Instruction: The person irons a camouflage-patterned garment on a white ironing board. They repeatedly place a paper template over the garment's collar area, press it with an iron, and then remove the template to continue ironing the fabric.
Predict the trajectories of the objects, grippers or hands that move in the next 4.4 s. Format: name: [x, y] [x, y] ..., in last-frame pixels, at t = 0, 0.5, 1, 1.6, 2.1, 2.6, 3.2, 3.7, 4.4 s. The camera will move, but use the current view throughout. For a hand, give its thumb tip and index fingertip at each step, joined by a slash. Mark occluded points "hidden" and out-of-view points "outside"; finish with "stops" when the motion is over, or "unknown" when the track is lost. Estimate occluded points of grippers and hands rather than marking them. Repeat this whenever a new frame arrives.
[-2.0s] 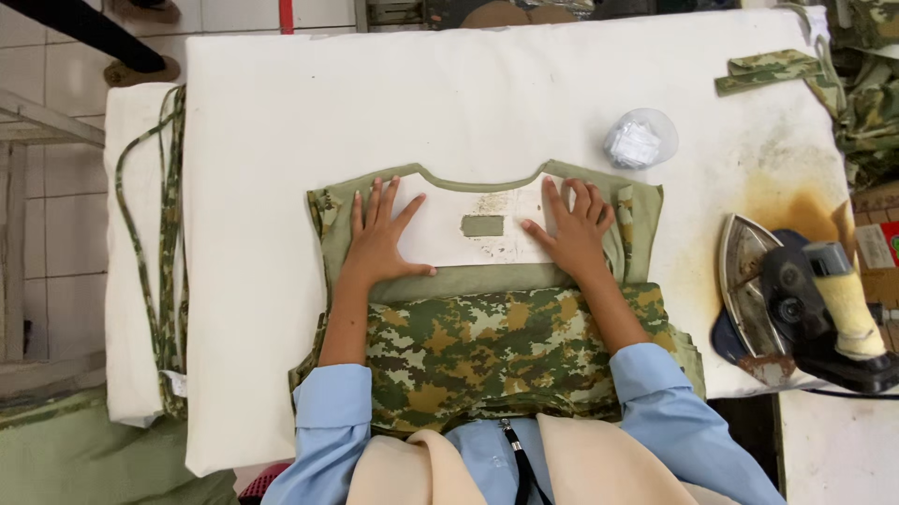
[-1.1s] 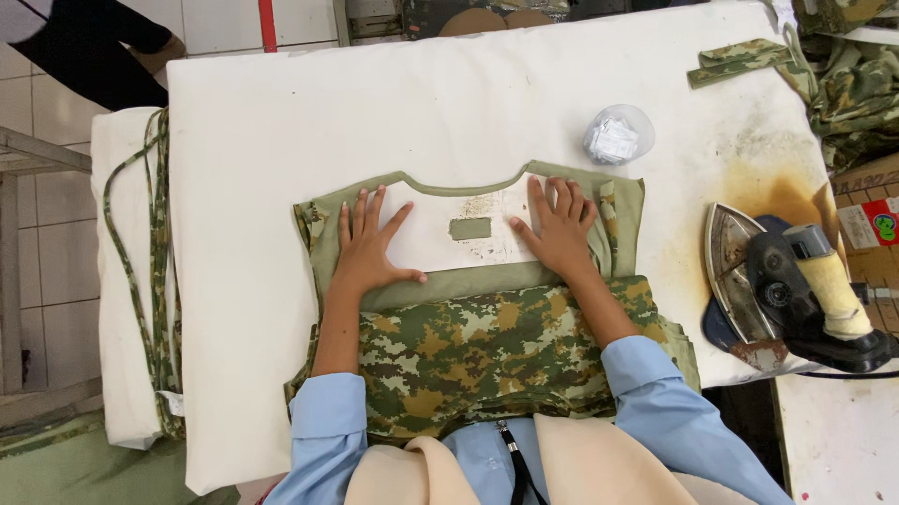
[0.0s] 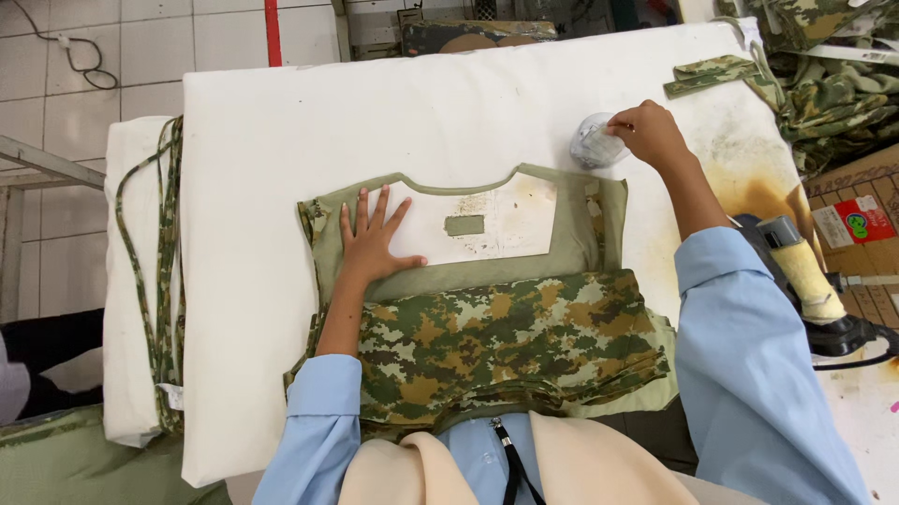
white paper template with cutout: [462, 224] [460, 227] [453, 236] [453, 237] [453, 237] [454, 237] [460, 228] [460, 226] [416, 229]
steam iron: [794, 281] [794, 281] [794, 281] [794, 281] [794, 281] [794, 281] [761, 279] [648, 231] [503, 224]
small white size label: [604, 132] [473, 202] [462, 215] [461, 227] stops
left hand: [428, 264]/[410, 201] [426, 264]/[408, 202] [425, 265]/[407, 202] [426, 264]/[407, 202] [425, 264]/[406, 202] [425, 265]/[407, 201] [426, 261]/[406, 200] [427, 261]/[406, 199] [404, 236]/[393, 199]
right hand: [614, 129]/[611, 130] [480, 201]/[483, 204] [487, 236]/[466, 224] [488, 248]/[466, 235] [487, 248]/[466, 234] [490, 243]/[469, 228] [756, 239]/[787, 237] [625, 213]/[648, 193] [470, 231]/[484, 201]

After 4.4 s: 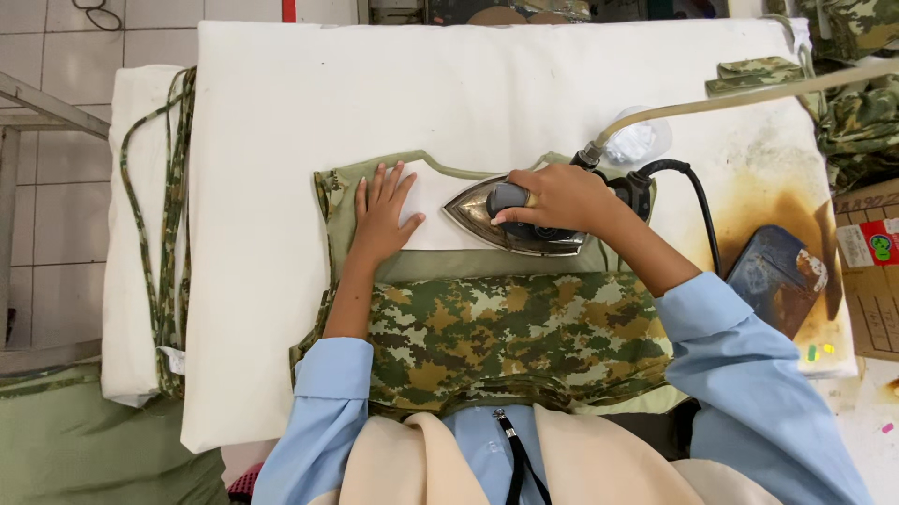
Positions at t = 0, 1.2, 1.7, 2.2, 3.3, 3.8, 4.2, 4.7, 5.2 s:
white paper template with cutout: [435, 210] [355, 194] [270, 287] stops
steam iron: [534, 215] [789, 293] stops
green camouflage garment panel: [499, 337] [499, 337] [493, 336] [499, 337] [495, 335] [497, 322] [494, 221] [490, 225] [487, 223]
left hand: [423, 217]/[415, 176] [239, 253]/[230, 244] [226, 327]/[170, 317] [536, 361]/[527, 361] [555, 384]/[538, 375] [423, 372]/[438, 345] [353, 197]/[356, 185] [426, 167]/[417, 157] [424, 205]/[400, 169]
right hand: [498, 219]/[514, 188] [776, 247]/[796, 259] [550, 373]/[556, 359] [558, 356]/[566, 362] [573, 336]/[571, 343] [627, 357]/[622, 346] [640, 166]/[632, 159] [563, 167]/[564, 160] [549, 219]/[580, 187]

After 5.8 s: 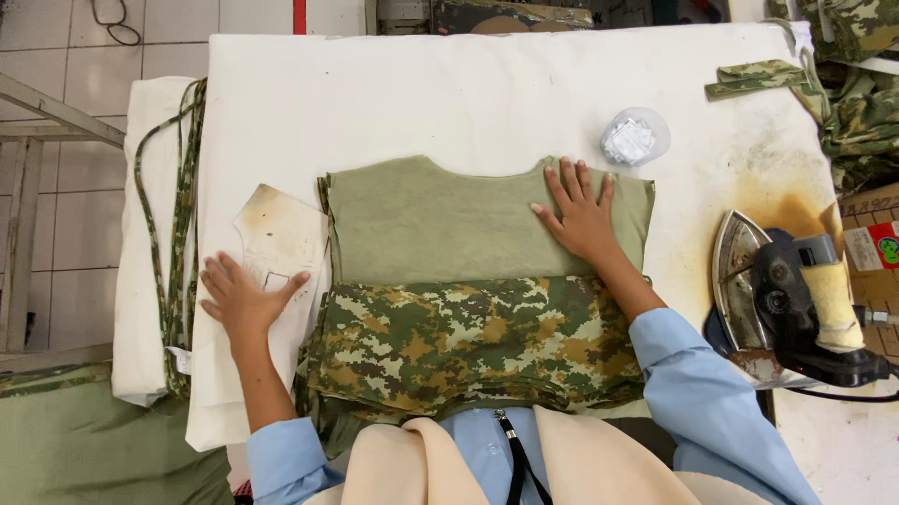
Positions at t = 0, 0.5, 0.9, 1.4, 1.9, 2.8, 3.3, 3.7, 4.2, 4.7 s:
white paper template with cutout: [274, 274] [202, 244] [481, 231] [490, 211] stops
left hand: [307, 275]/[224, 256] [211, 246]/[167, 225] [504, 228]/[510, 192] [458, 260]/[439, 178] [458, 262]/[442, 179] [472, 240]/[442, 183] [472, 238]/[442, 180] [473, 236]/[443, 179] [472, 234]/[444, 177] [469, 237]/[458, 178]
right hand: [535, 207]/[546, 169] [631, 189]/[634, 169] [534, 224]/[560, 180] [541, 208]/[568, 177] [527, 214]/[562, 172] [524, 207]/[556, 167] [526, 205]/[561, 167] [526, 204]/[561, 168] [525, 206]/[562, 168] [524, 207]/[558, 175]

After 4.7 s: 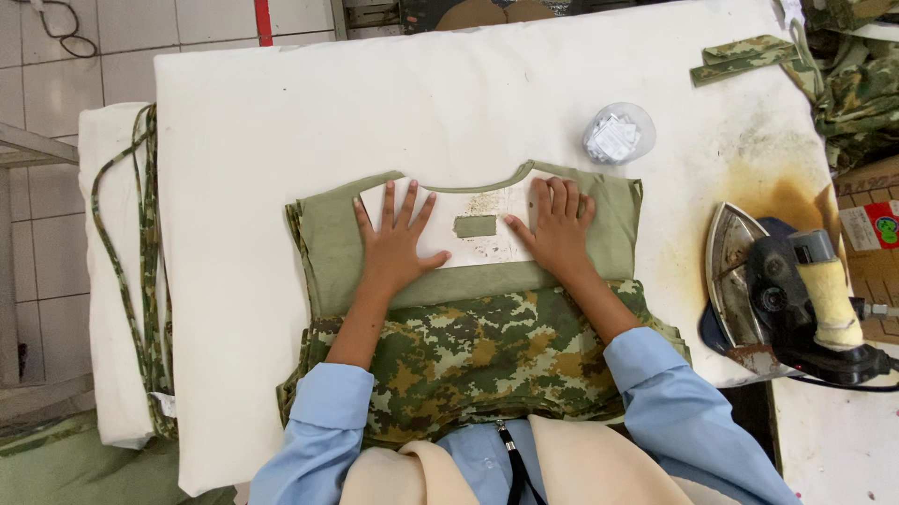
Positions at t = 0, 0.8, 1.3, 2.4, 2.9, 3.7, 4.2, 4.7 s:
small white size label: hidden hidden [629, 127] [472, 223] stops
right hand: [506, 220]/[539, 181] [624, 140]/[623, 145] [644, 128]/[640, 118] [497, 247]/[474, 234] [502, 252]/[476, 238] [503, 251]/[477, 236] [501, 254]/[476, 236] [586, 230]/[575, 209]

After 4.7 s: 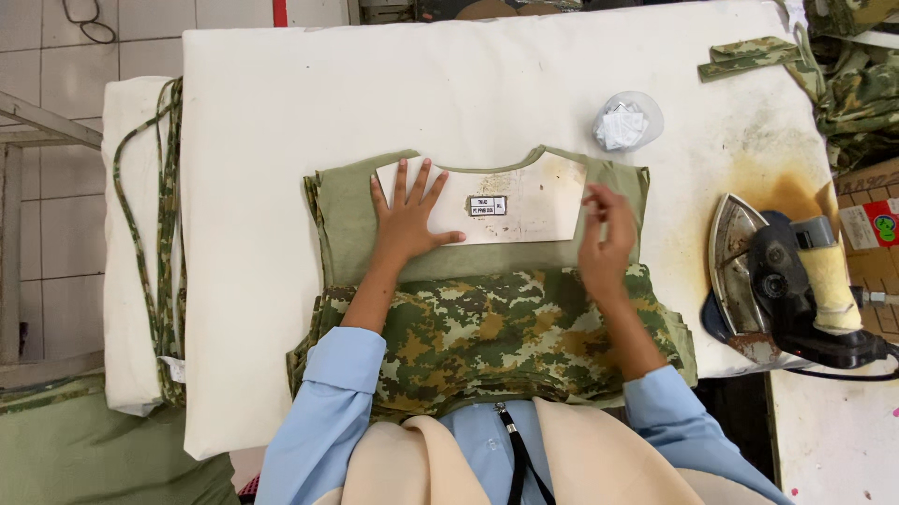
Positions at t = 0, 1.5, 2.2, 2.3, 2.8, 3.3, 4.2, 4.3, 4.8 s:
white paper template with cutout: [482, 208] [444, 207] [479, 205] [481, 206] [390, 171] [266, 270] stops
steam iron: [787, 281] [541, 215] [724, 241] [772, 260] [789, 283] stops
green camouflage garment panel: [489, 335] [489, 335] [489, 335] [489, 335] [489, 335] [489, 335] [493, 246] [492, 218] [483, 221]
left hand: [467, 239]/[446, 174] [456, 237]/[439, 174] [428, 200]/[398, 163] [424, 195]/[398, 162] [287, 210]/[274, 203] [269, 328]/[231, 312] [328, 228]/[334, 220] [344, 185]/[346, 176] [402, 163]/[392, 159]
right hand: [597, 205]/[587, 184] [506, 215]/[522, 184] [726, 198]/[751, 195] [760, 217]/[796, 210] [827, 222]/[872, 228] [552, 358]/[561, 352] [671, 202]/[665, 195] [645, 171]/[639, 168] [523, 185]/[540, 152]

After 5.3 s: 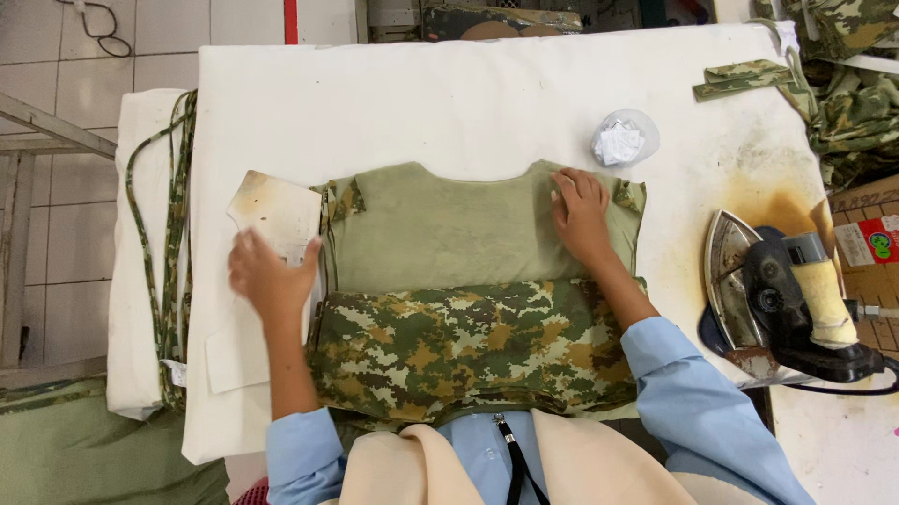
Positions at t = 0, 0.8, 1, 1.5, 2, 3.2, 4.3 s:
white paper template with cutout: [267, 267] [460, 244] [481, 233] [483, 220] stops
left hand: [319, 240]/[251, 228] [474, 242]/[478, 206] [496, 230]/[499, 196] [445, 267]/[426, 188] [440, 267]/[419, 187] [441, 263]/[426, 185] [443, 264]/[426, 186]
right hand: [555, 195]/[554, 175] [611, 158]/[601, 150] [531, 212]/[543, 186] stops

